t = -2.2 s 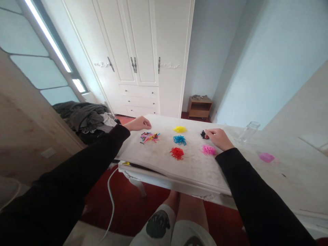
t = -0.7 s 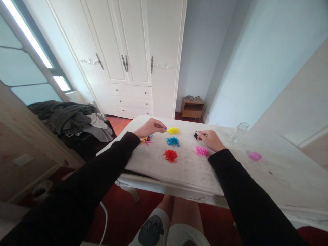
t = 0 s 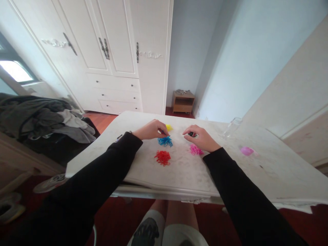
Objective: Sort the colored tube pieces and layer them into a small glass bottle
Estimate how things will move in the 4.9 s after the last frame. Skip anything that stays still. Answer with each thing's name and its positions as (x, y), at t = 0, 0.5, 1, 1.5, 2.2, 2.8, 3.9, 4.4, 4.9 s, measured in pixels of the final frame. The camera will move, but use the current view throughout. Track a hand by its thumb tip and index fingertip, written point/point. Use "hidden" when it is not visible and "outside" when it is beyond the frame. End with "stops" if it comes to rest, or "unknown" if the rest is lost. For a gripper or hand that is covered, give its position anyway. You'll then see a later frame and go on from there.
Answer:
black tube piece: hidden hidden hidden hidden (169, 133) (169, 132) (181, 127) (193, 128) hidden
blue tube piece: hidden (168, 138) (169, 137) (169, 137) (169, 135) (170, 136) (175, 142) stops
left hand: (168, 137)/(169, 137) (167, 138)/(169, 137) (165, 137)/(170, 135) (166, 135)/(170, 132) (167, 134)/(173, 130) (166, 133)/(173, 130) (171, 132)/(172, 131) (173, 134)/(171, 134) (169, 152)/(170, 150)
right hand: (184, 136)/(183, 136) (186, 135)/(187, 138) (186, 135)/(188, 138) (186, 135)/(187, 137) (175, 145)/(169, 138) (175, 144)/(168, 136) (185, 130)/(183, 130) (194, 131)/(193, 132) (195, 130)/(195, 134)

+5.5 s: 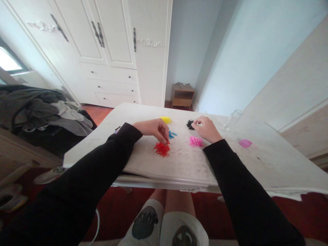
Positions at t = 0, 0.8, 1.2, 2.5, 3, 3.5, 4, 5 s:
black tube piece: hidden hidden hidden (166, 143) (167, 144) (170, 138) (174, 132) (177, 129)
left hand: (166, 145)/(167, 141) (167, 144)/(170, 142) (167, 145)/(170, 142) (165, 147)/(170, 141) (165, 147)/(167, 141) (165, 149)/(167, 141) (174, 134)/(171, 131) (177, 130)/(173, 127)
right hand: (194, 124)/(194, 127) (193, 125)/(193, 128) (193, 125)/(193, 128) (193, 126)/(193, 129) (193, 126)/(193, 130) (193, 127)/(193, 130) (183, 129)/(180, 129) (180, 131)/(180, 130)

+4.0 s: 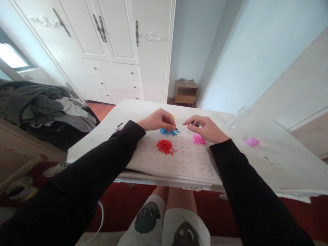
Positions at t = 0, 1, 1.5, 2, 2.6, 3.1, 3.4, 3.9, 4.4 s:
black tube piece: (177, 129) (180, 126) (181, 125) (182, 123) (182, 124) (189, 117) (187, 117) (200, 115) hidden
yellow tube piece: hidden hidden hidden hidden (171, 120) (168, 118) (169, 117) (165, 116) hidden
left hand: (177, 131)/(175, 128) (181, 127)/(176, 124) (181, 127)/(177, 125) (181, 128)/(178, 126) (181, 127)/(177, 127) (180, 124)/(175, 124) (180, 122)/(176, 123) (173, 120)/(172, 121) (171, 115)/(169, 116)
right hand: (187, 126)/(184, 126) (183, 128)/(183, 128) (184, 126)/(184, 128) (185, 125)/(185, 127) (185, 124)/(186, 127) (201, 113)/(202, 116) (196, 115)/(197, 118) (203, 116)/(203, 117) (204, 118)/(203, 118)

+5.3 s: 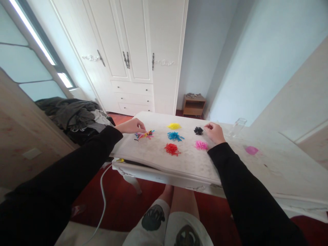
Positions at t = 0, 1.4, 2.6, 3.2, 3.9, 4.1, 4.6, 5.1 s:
pink tube piece: hidden hidden hidden (169, 130) (190, 131) (196, 134) hidden hidden
left hand: (146, 132)/(144, 133) (146, 133)/(145, 133) (151, 137)/(151, 135) (171, 130)/(167, 128) (187, 133)/(186, 131) (187, 133)/(186, 131) (188, 135)/(188, 131) (189, 136)/(189, 133)
right hand: (205, 128)/(205, 129) (204, 128)/(204, 130) (204, 129)/(204, 131) (201, 128)/(201, 130) (194, 131)/(193, 131) (198, 134)/(198, 135) (198, 133)/(197, 134) (191, 136)/(191, 136)

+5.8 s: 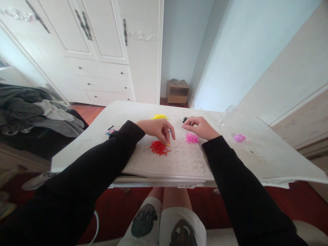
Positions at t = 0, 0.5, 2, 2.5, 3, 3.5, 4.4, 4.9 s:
yellow tube piece: (169, 145) hidden (178, 133) (180, 130) (161, 115) hidden hidden hidden
left hand: (167, 149)/(174, 142) (166, 150)/(175, 142) (176, 140)/(176, 134) (178, 135)/(179, 131) (159, 115)/(160, 115) (159, 115)/(161, 113) (179, 129)/(177, 122) (180, 135)/(180, 126)
right hand: (183, 126)/(183, 129) (182, 126)/(184, 129) (179, 135)/(182, 134) (179, 131)/(183, 131) (182, 125)/(183, 122) (182, 125)/(184, 124) (179, 130)/(180, 130) (177, 130)/(179, 129)

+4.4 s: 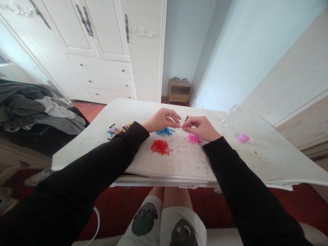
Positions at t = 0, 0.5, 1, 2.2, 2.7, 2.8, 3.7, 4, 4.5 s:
left hand: (181, 128)/(180, 121) (182, 134)/(183, 125) (182, 134)/(182, 125) (173, 118)/(175, 117) (126, 124)/(125, 123) (124, 130)/(124, 127) (124, 129)/(122, 129) (120, 126)/(121, 126) (134, 118)/(133, 118)
right hand: (182, 129)/(183, 129) (180, 129)/(182, 129) (181, 131)/(180, 132) (194, 126)/(193, 128) stops

